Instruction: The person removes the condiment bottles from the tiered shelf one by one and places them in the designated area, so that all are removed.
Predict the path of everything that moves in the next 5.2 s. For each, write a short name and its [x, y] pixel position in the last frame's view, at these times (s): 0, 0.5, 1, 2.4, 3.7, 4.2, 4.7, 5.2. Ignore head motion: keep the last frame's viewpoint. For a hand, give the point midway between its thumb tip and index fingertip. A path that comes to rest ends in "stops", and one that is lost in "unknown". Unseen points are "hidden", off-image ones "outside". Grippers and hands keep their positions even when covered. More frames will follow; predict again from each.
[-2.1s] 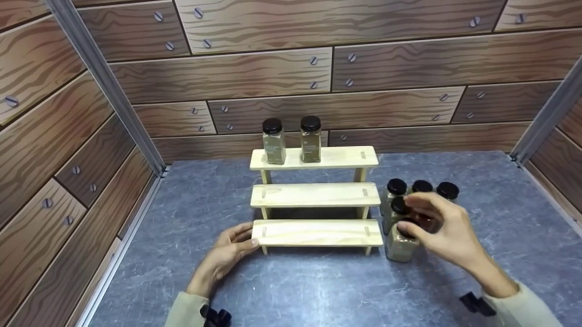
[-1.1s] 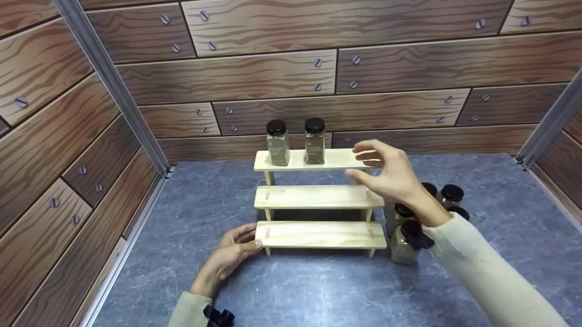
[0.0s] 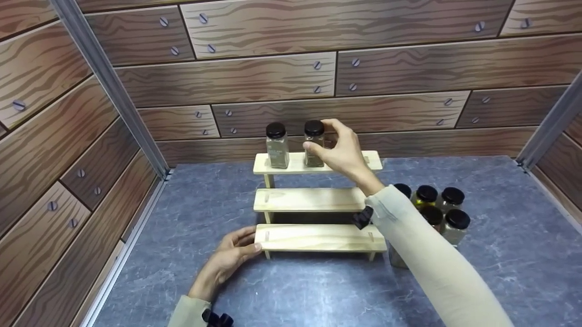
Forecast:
black-capped jar of brown spice: [314, 144] [314, 144] [325, 147] [397, 176] [447, 212] [455, 222] [447, 234] [438, 245]
right hand: [319, 142] [319, 142] [329, 146] [396, 175] [449, 210] [455, 219] [449, 234] [440, 244]

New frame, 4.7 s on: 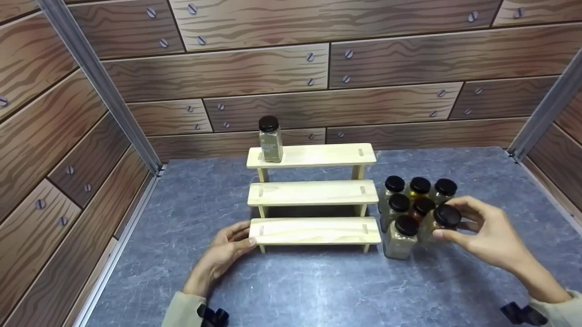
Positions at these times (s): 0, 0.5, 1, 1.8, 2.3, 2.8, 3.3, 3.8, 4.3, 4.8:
black-capped jar of brown spice: [439, 224] [431, 234] [428, 237] [431, 241] stops
right hand: [441, 224] [433, 234] [429, 237] [433, 228] [418, 207] [377, 194] [341, 171] [307, 155] [289, 144] [276, 141]

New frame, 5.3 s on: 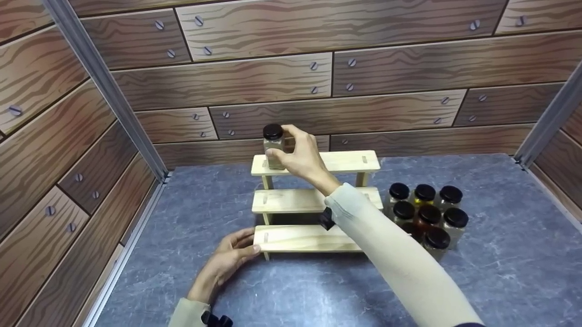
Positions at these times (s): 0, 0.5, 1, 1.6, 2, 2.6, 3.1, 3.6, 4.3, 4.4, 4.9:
black-capped jar of pale green spice: [274, 147] [282, 149] [300, 154] [317, 167] [331, 178] [362, 189] [384, 199] [404, 205] [438, 208] [442, 209] [457, 215]
right hand: [280, 147] [288, 150] [306, 155] [321, 168] [334, 179] [365, 190] [388, 199] [408, 205] [442, 207] [447, 208] [463, 214]

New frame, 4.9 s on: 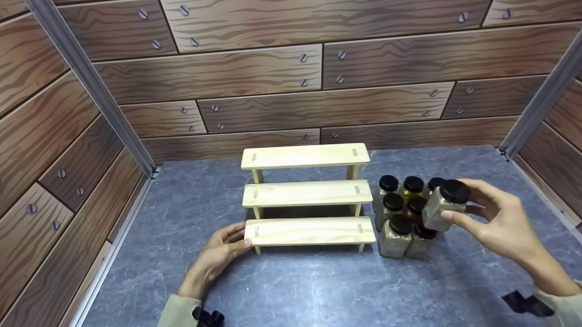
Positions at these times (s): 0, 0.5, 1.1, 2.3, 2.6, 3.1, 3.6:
black-capped jar of pale green spice: [445, 205] [460, 211] [462, 220] [448, 239] [445, 242] stops
right hand: [451, 204] [464, 209] [466, 219] [452, 238] [448, 241] [450, 241] [457, 232]

